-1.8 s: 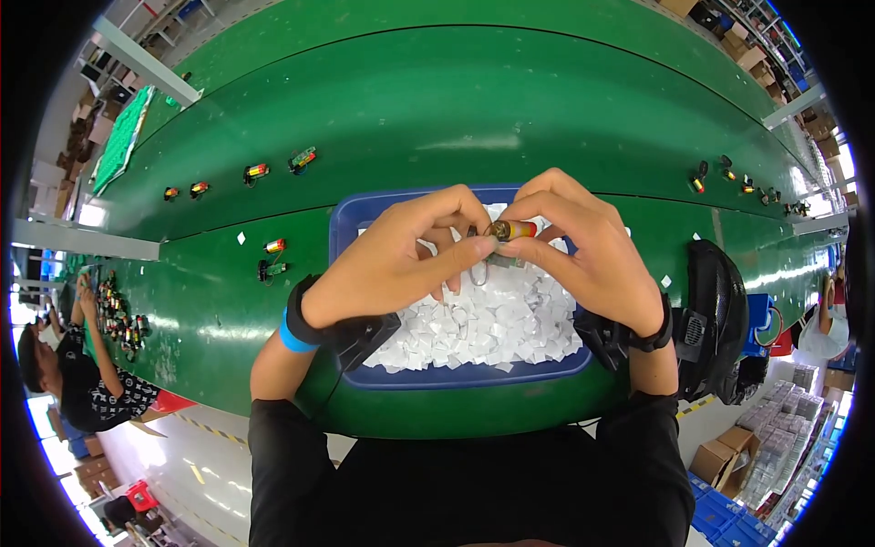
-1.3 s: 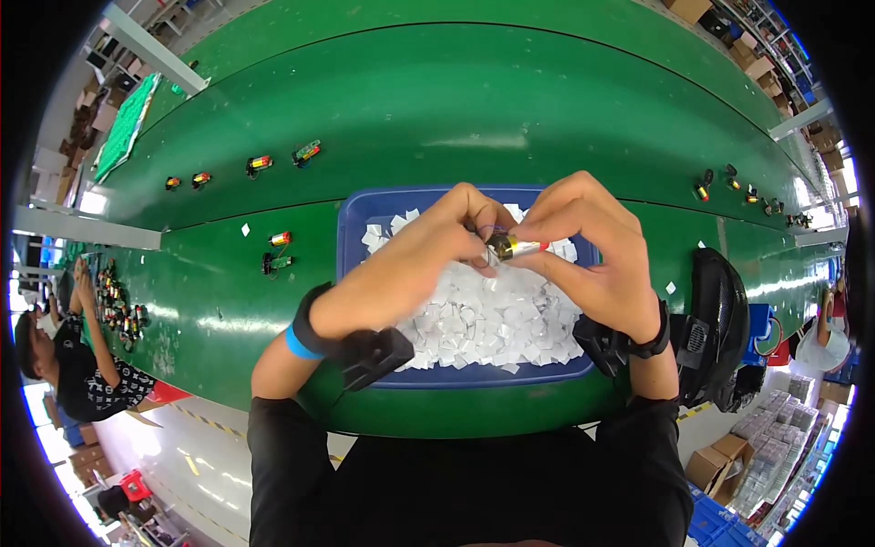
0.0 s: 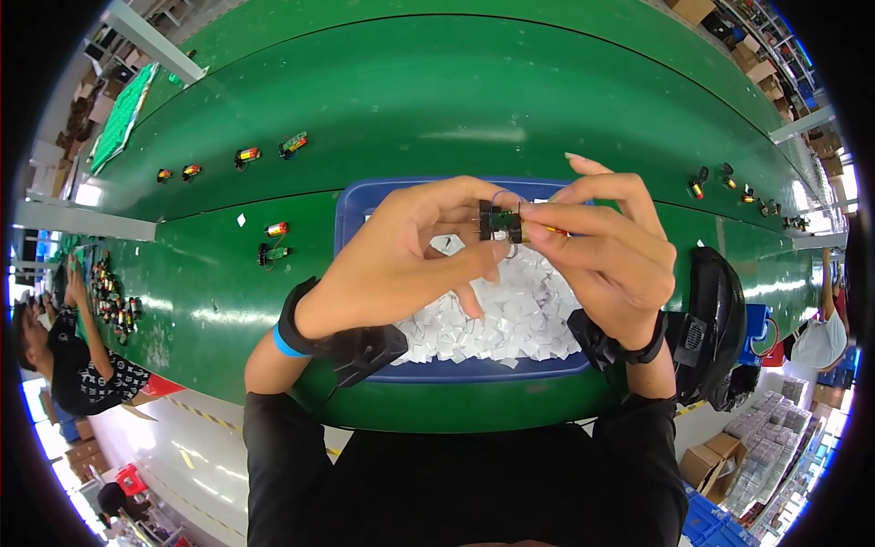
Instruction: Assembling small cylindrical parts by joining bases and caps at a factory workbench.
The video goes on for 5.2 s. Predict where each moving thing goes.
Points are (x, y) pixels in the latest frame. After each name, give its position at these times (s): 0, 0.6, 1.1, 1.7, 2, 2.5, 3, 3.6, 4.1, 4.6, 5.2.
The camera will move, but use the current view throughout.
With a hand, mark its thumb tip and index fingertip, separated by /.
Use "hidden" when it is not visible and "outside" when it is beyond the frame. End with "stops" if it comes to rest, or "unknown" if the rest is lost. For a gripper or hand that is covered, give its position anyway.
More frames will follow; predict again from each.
battery and circuit board assembly: (510, 224) (513, 223) (515, 204) (521, 224) (518, 234) (510, 241) (495, 246) (373, 90) (309, 131) stops
battery and circuit board assembly: (697, 183) (697, 183) (697, 183) (697, 183) (697, 183) (697, 183) (697, 183) (672, 172) (667, 169) (536, 182) (530, 226)
left hand: (486, 254)/(518, 209) (517, 250)/(536, 204) (512, 225)/(536, 170) (515, 246)/(542, 192) (512, 250)/(540, 198) (516, 241)/(532, 233) (515, 247)/(510, 240) (378, 90)/(380, 99) (317, 101)/(310, 92) (480, 207)/(477, 159) (498, 259)/(520, 247)
right hand: (530, 238)/(541, 236) (532, 235)/(540, 231) (548, 247)/(568, 219) (550, 234)/(545, 236) (546, 244)/(546, 247) (518, 273)/(535, 222) (506, 271)/(519, 240) (640, 119)/(654, 106) (673, 163)/(678, 159) (569, 192)/(576, 179) (544, 265)/(555, 246)

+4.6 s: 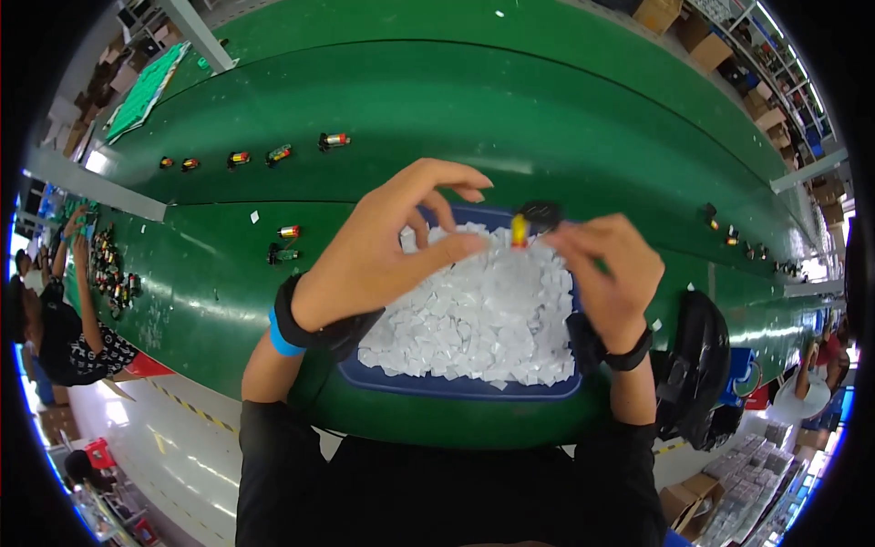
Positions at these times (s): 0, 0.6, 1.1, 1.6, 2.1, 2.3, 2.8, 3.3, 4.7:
battery and circuit board assembly: (533, 223) (520, 264) (515, 281) (513, 281) (519, 292) (521, 288) (543, 288) (555, 245) (539, 288)
left hand: (478, 243)/(481, 199) (489, 291)/(511, 282) (508, 306)/(515, 265) (488, 301)/(521, 303) (472, 315)/(506, 329) (485, 320)/(517, 337) (518, 333)/(544, 333) (522, 312)/(540, 295) (520, 290)/(514, 282)
right hand: (562, 235)/(570, 224) (532, 300)/(543, 284) (536, 281)/(549, 270) (540, 271)/(538, 265) (537, 274)/(524, 244) (536, 289)/(528, 262) (555, 291)/(548, 273) (574, 250)/(553, 248) (551, 303)/(551, 286)

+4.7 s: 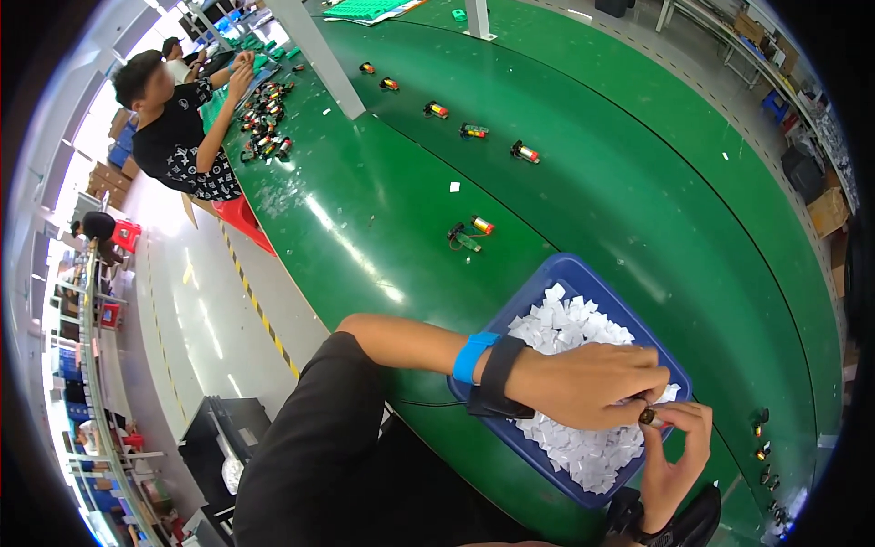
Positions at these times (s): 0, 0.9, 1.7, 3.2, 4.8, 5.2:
battery and circuit board assembly: (647, 412) (682, 401) (687, 403) (683, 426) (612, 244) (612, 244)
handful of white paper scraps: (617, 427) (617, 427) (617, 427) (617, 427) (617, 427) (610, 409)
left hand: (640, 405)/(638, 396) (652, 388)/(651, 391) (630, 410)/(656, 398) (642, 412)/(641, 407) (584, 398)/(636, 366) (546, 406)/(607, 379)
right hand: (646, 429)/(660, 416) (631, 429)/(646, 428) (648, 428)/(662, 432) (628, 423)/(658, 405) (589, 447)/(635, 381) (604, 432)/(612, 407)

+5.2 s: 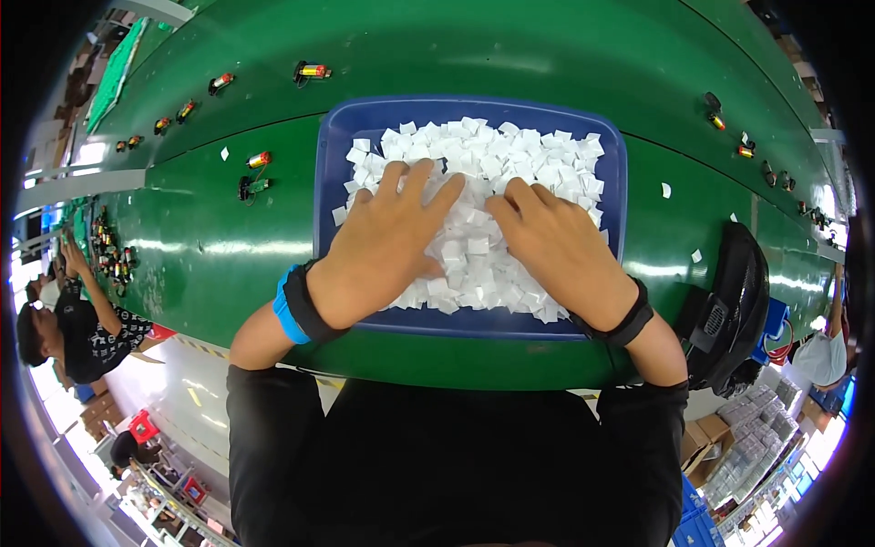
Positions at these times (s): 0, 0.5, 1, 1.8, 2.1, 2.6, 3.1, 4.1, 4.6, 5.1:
handful of white paper scraps: (472, 219) (492, 188) (494, 221) (494, 221) (497, 240) (496, 191) (487, 223) (492, 203) (486, 238) (498, 250)
left hand: (428, 259)/(462, 185) (451, 216)/(463, 176) (438, 269)/(467, 188) (458, 257)/(492, 179) (464, 274)/(498, 196) (433, 209)/(459, 165) (411, 274)/(467, 173) (471, 220)/(469, 197) (448, 262)/(474, 205) (466, 288)/(495, 208)
right hand: (523, 237)/(505, 206) (539, 215)/(528, 185) (539, 267)/(537, 175) (534, 276)/(527, 206) (523, 279)/(514, 207) (545, 227)/(531, 177) (556, 299)/(522, 184) (532, 256)/(514, 212) (523, 289)/(510, 207) (527, 294)/(523, 200)

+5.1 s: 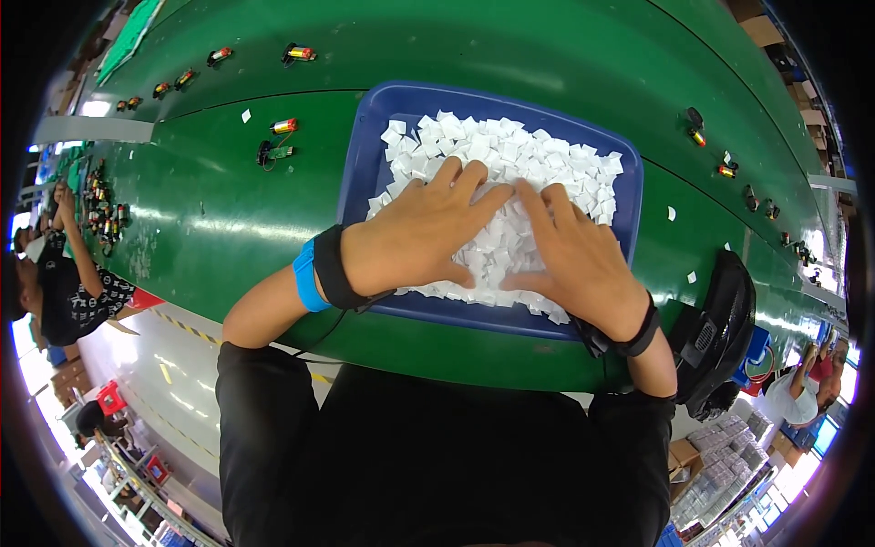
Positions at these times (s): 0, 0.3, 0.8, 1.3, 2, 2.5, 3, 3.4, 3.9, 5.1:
handful of white paper scraps: (499, 232) (497, 236) (531, 192) (544, 175) (571, 205) (596, 223) (574, 212) (536, 227) stops
left hand: (467, 265)/(501, 194) (465, 248)/(496, 206) (481, 200)/(516, 171) (505, 179)/(517, 155) (526, 177)/(535, 168) (532, 174)/(544, 159) (470, 57)/(487, 50) (413, 16)/(438, 12) (442, 26)/(461, 29) (442, 38)/(469, 32)
right hand: (520, 276)/(526, 190) (512, 270)/(515, 216) (556, 230)/(553, 194) (572, 205)/(581, 177) (572, 224)/(575, 191) (582, 229)/(581, 198) (586, 228)/(585, 199) (584, 226)/(587, 208) (590, 238)/(597, 223) (579, 252)/(589, 229)

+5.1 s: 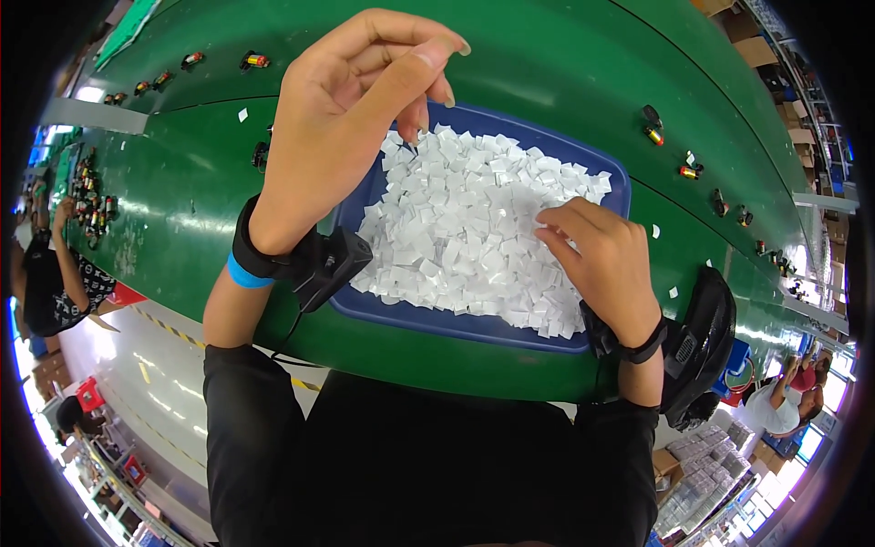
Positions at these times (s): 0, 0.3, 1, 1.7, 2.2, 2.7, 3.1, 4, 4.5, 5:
left hand: (423, 56)/(445, 51) (430, 61)/(454, 56) (445, 75)/(460, 68) (448, 85)/(464, 75) (447, 91)/(463, 80) (443, 91)/(467, 73) (403, 64)/(430, 53) (381, 134)/(430, 84) unknown
right hand: (541, 242)/(550, 221) (518, 272)/(531, 210) (501, 291)/(493, 263) (514, 292)/(521, 252) (536, 333)/(554, 327) (498, 322)/(491, 290) (415, 329)/(411, 287) (476, 272)/(468, 212) (484, 296)/(469, 249) (411, 277)/(399, 183)

